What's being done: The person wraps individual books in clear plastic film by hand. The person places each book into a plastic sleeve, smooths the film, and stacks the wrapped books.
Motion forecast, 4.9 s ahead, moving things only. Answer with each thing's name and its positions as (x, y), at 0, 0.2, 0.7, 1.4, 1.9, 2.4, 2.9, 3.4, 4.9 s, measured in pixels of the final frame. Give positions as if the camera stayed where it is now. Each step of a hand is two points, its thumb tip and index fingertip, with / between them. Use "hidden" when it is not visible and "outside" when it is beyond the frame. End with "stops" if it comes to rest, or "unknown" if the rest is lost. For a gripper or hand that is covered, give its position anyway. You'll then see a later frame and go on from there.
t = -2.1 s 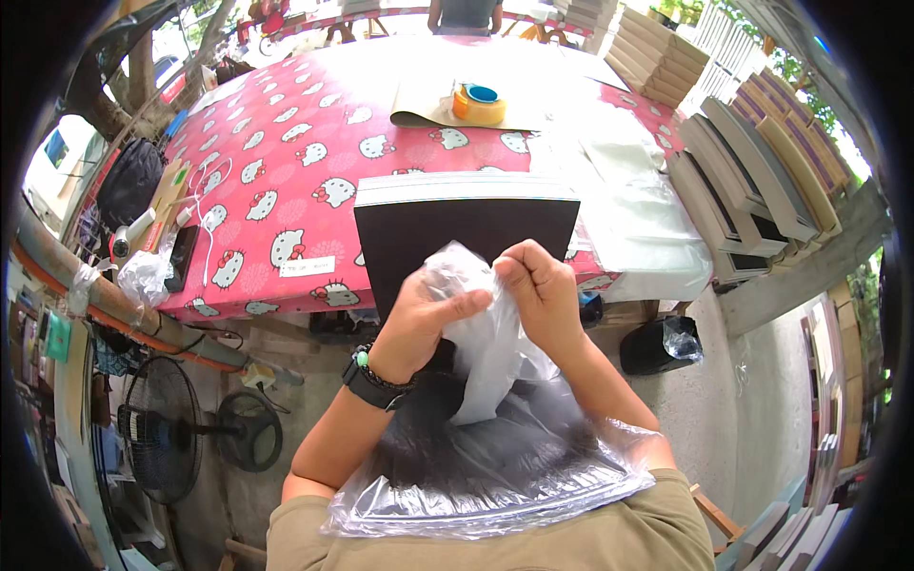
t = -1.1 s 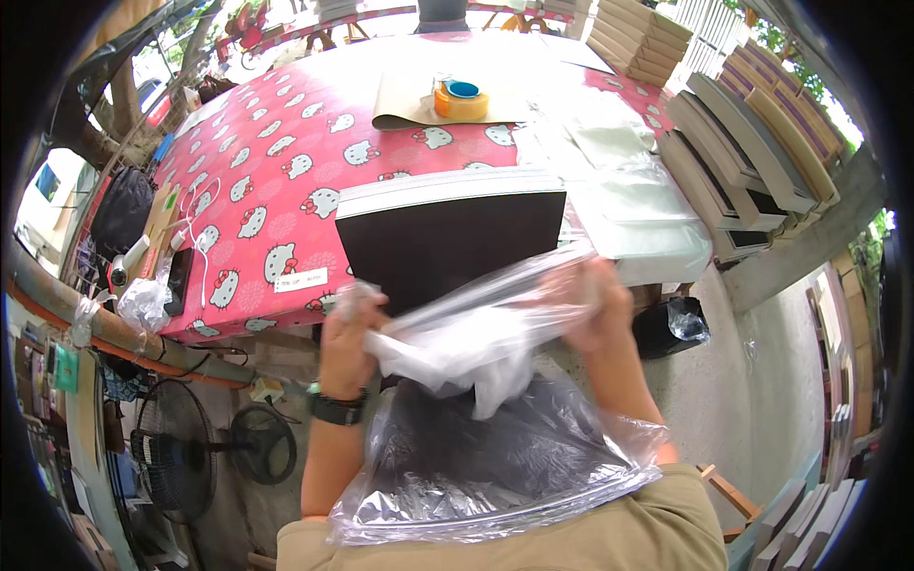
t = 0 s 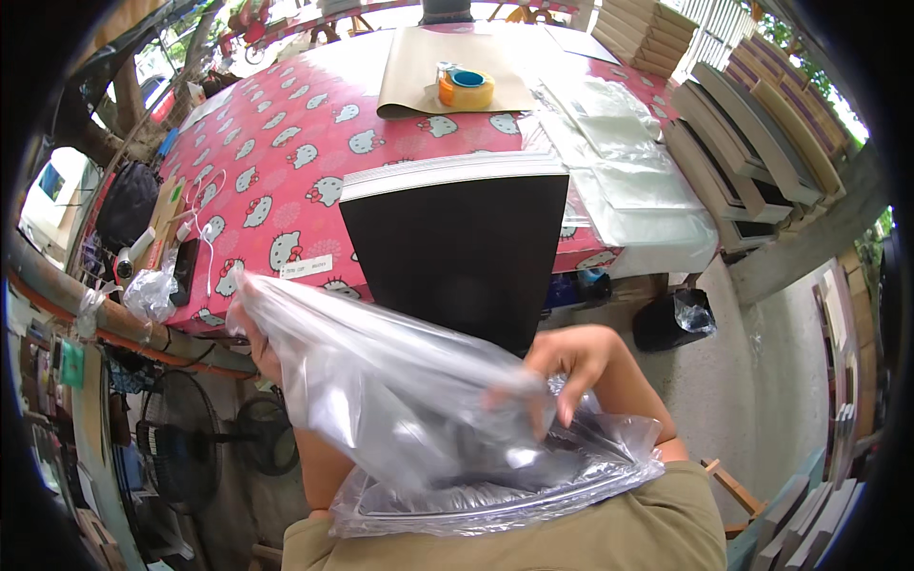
clear plastic sleeve: (400, 385) (476, 299) (476, 305) (479, 418) (499, 421) stops
clear plastic sleeve: (351, 364) (374, 374) (401, 353) (355, 335) (404, 273) (441, 278) (432, 311) (528, 307) (461, 320)
thin black and white book: (457, 257) (457, 257) (474, 306) (479, 417) (499, 421) stops
thin black and white book: hidden hidden (462, 255) (462, 255) (462, 255) (462, 255) (462, 255) (462, 255) (461, 320)
left hand: (269, 342)/(294, 294) (326, 265)/(319, 221) (337, 297)/(341, 283) (356, 337)/(345, 332) (390, 242)/(430, 206) (427, 252)/(441, 261) (413, 309)/(408, 287) (361, 323)/(380, 307) (389, 362)/(396, 361)
right hand: (601, 381)/(550, 366) (596, 227)/(579, 201) (601, 247)/(592, 249) (557, 312)/(559, 311) (490, 337)/(487, 335) (475, 266)/(473, 266) (482, 287)/(480, 292) (583, 275)/(578, 241) (544, 344)/(541, 338)

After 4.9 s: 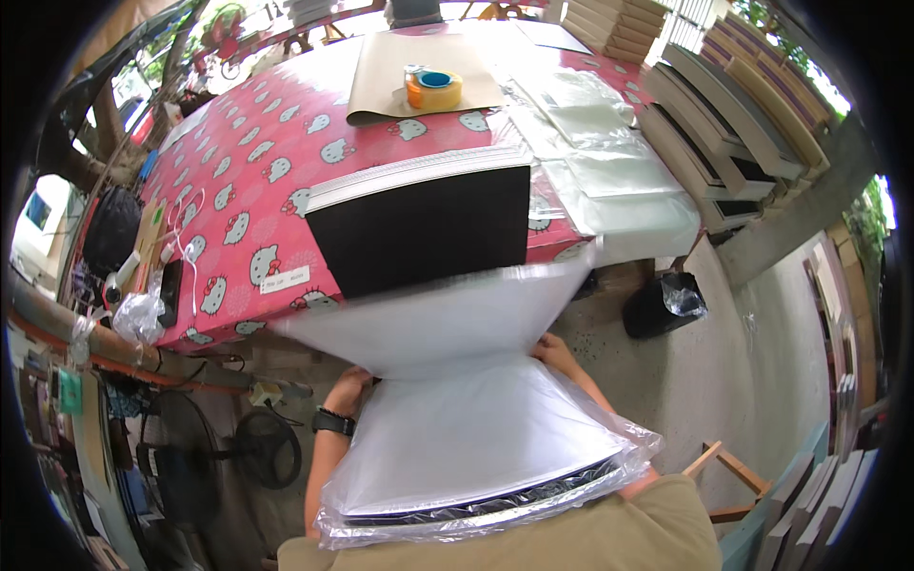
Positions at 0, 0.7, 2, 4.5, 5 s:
clear plastic sleeve: (443, 321) (454, 443) stops
thin black and white book: (443, 321) (482, 424) stops
left hand: (374, 368)/(381, 367) (338, 350)/(339, 339) (391, 385)/(404, 370) (346, 287)/(368, 285) (436, 339)/(424, 310)
right hand: (528, 340)/(526, 334) (605, 251)/(611, 250) (513, 118)/(529, 106) (509, 265)/(496, 270) (447, 293)/(442, 290)

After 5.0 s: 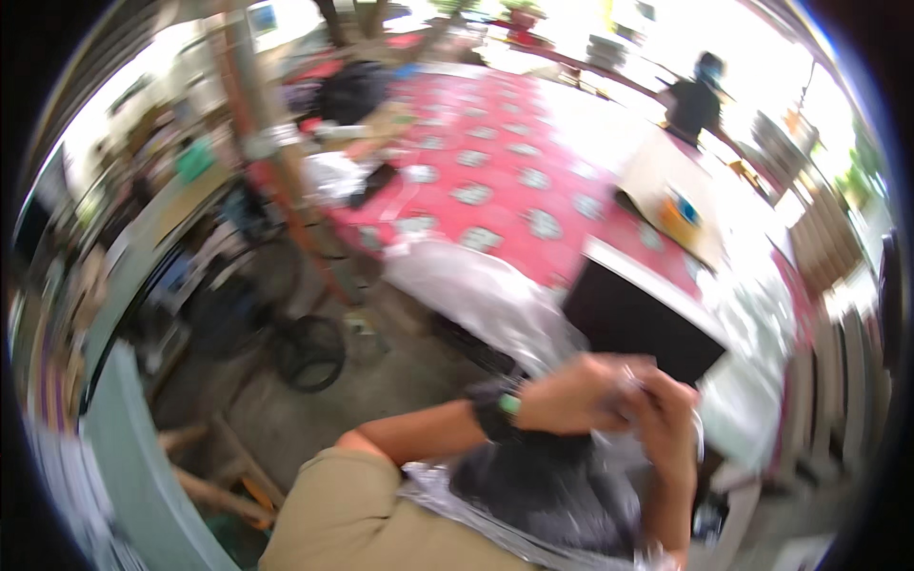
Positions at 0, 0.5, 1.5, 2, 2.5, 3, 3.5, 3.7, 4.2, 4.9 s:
clear plastic sleeve: (621, 407) (639, 443) (633, 398) (588, 443) (526, 485) (576, 478) stops
clear plastic sleeve: (478, 297) (493, 360) (491, 371) (475, 355) (503, 302) (645, 335) (625, 377) (618, 386) (614, 433) (648, 376)
thin black and white book: (636, 325) (636, 325) (643, 389) (587, 444) (525, 485) (576, 478) stops
thin black and white book: hidden hidden (616, 352) (616, 352) (616, 352) (616, 352) (616, 352) (616, 352) (616, 352) (618, 378)
left hand: (611, 417)/(616, 391) (552, 405)/(555, 420) (571, 343)/(562, 339) (497, 382)/(493, 377) (505, 267)/(516, 258) (642, 335)/(652, 321) (576, 330)/(584, 359) (584, 346)/(584, 300) (498, 394)/(515, 407) (546, 268)/(555, 256)
right hand: (640, 394)/(637, 388) (630, 430)/(626, 413) (739, 434)/(751, 418) (612, 465)/(614, 456) (595, 489)/(576, 471) (646, 355)/(637, 355) (697, 358)/(688, 356) (679, 385)/(667, 382) (734, 400)/(721, 374) (717, 385)/(710, 377)

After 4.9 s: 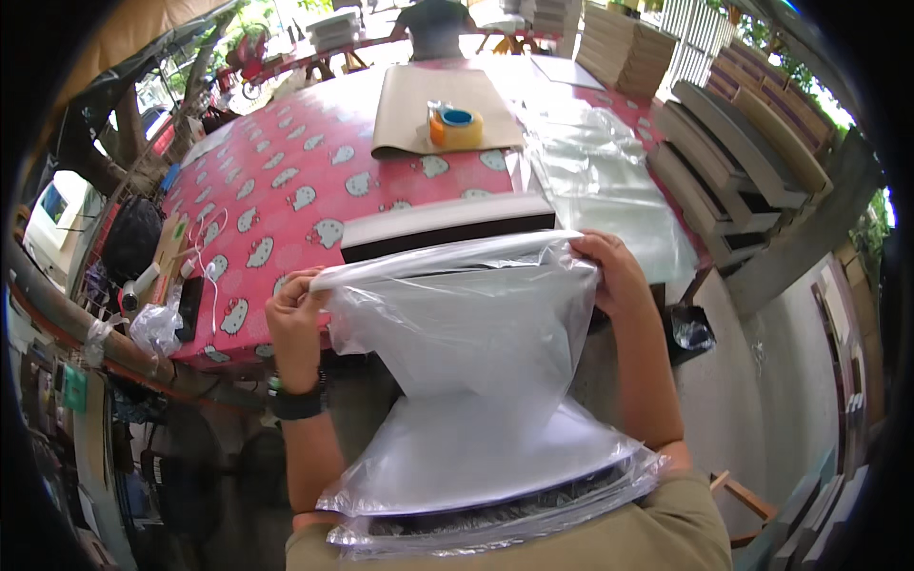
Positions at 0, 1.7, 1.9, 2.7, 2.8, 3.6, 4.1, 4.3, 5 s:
clear plastic sleeve: (464, 314) (493, 488) stops
clear plastic sleeve: hidden (620, 221) (545, 311) (471, 355) (471, 357) (463, 406) (558, 335) (558, 327) (536, 344)
thin black and white book: (464, 321) (493, 488) stops
black electric stand fan: (179, 478) (179, 478) (179, 478) (179, 478) (179, 478) (179, 478) (179, 478) (179, 460) (178, 471)
left hand: (324, 285)/(325, 268) (329, 378)/(319, 368) (399, 384)/(387, 307) (455, 308)/(469, 304) (438, 303)/(463, 300) (471, 355)/(475, 320) (165, 452)/(145, 465) (152, 454)/(142, 465) (126, 457)/(131, 473)
right hand: (572, 249)/(560, 247) (644, 243)/(640, 244) (502, 368)/(500, 366) (482, 301)/(490, 310) (483, 301)/(490, 311) (465, 388)/(446, 345) (590, 315)/(580, 305) (587, 317)/(576, 306) (568, 337)/(556, 330)

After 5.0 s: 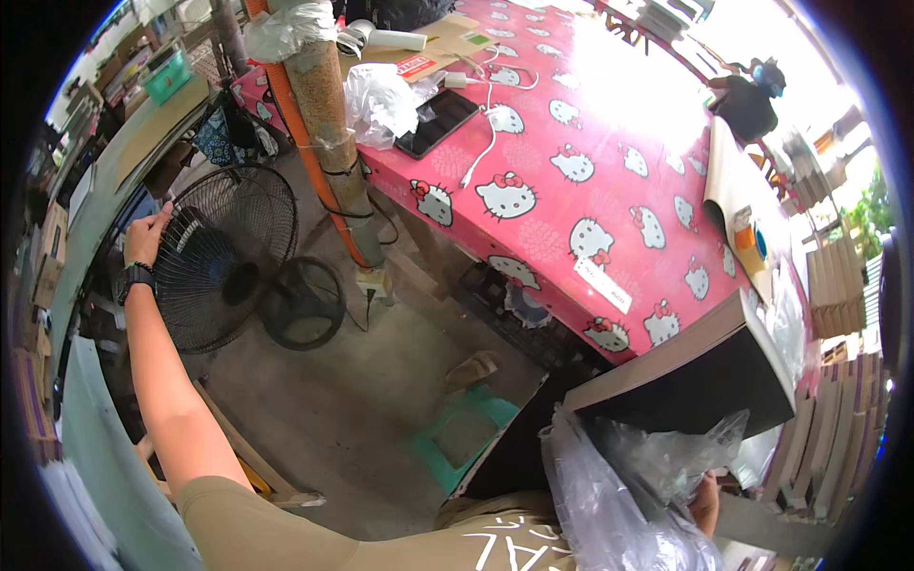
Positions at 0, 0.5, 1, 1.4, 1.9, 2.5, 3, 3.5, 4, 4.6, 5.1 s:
clear plastic sleeve: (671, 457) (675, 454) (666, 460) (705, 493) (726, 517) (742, 507) (735, 515) (760, 503) (701, 434) (687, 567) (685, 570)
clear plastic sleeve: hidden hidden hidden hidden hidden hidden hidden (672, 473) (585, 445) (492, 338) (731, 435)
thin black and white book: (693, 393) (693, 393) (693, 393) (693, 393) (693, 393) (693, 393) (693, 393) (715, 445) (678, 411) (685, 566) outside
black electric stand fan: (221, 260) (232, 250) (238, 278) stops
left hand: (168, 202)/(158, 221) (186, 184)/(178, 192) (278, 290)/(271, 275) (686, 495)/(729, 413) (706, 452)/(701, 435) (654, 404)/(665, 400) (680, 413)/(690, 364) (706, 389)/(727, 361) (581, 398)/(587, 390) (397, 233)/(380, 198) (765, 450)/(778, 398)
right hand: (695, 474)/(691, 461) (687, 485)/(684, 473) (693, 468)/(693, 456) (689, 446)/(686, 445) (711, 465)/(712, 451) (763, 480)/(757, 462) (758, 473)/(760, 469) (769, 467)/(765, 467) (687, 473)/(684, 469) (680, 536)/(665, 521) (745, 446)/(738, 435)

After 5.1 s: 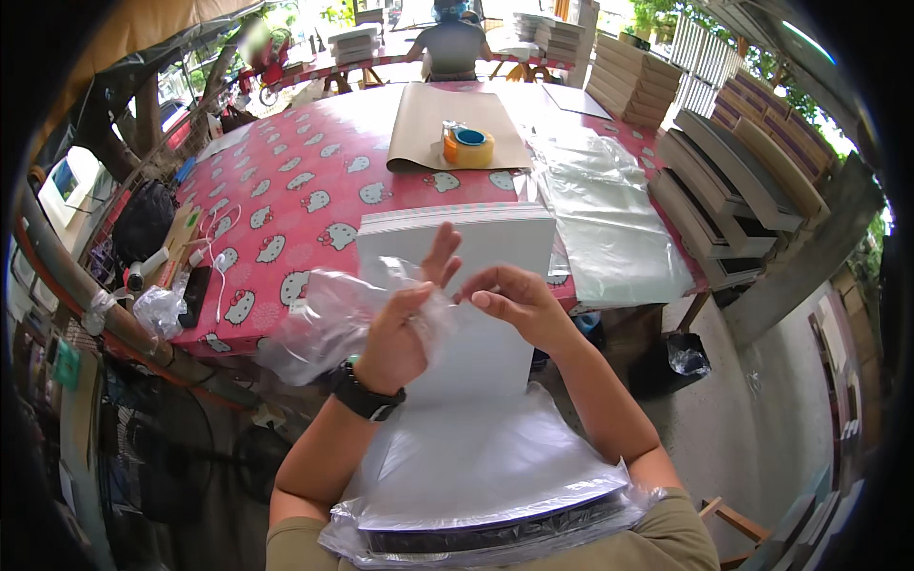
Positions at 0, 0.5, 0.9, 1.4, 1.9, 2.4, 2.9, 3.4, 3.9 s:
clear plastic sleeve: (357, 317) (419, 299) (423, 327) (478, 424) (435, 403) (467, 346) (469, 314) (464, 370) (486, 471)
thin black and white book: (468, 314) (468, 314) (468, 314) (468, 314) (468, 314) (468, 314) (469, 314) (464, 370) (486, 471)
left hand: (422, 289)/(442, 234) (444, 306)/(458, 262) (373, 319)/(401, 338) (466, 421)/(470, 402) (270, 333)/(311, 298) (319, 312)/(334, 277) (332, 275)/(349, 275) (389, 404)/(393, 410) (399, 400)/(393, 407)
right hand: (475, 297)/(468, 295) (488, 290)/(487, 287) (540, 298)/(528, 321) (491, 450)/(465, 418) (588, 464)/(561, 460) (598, 321)/(584, 306) (569, 265)/(566, 270) (542, 387)/(539, 381) (534, 405)/(534, 404)

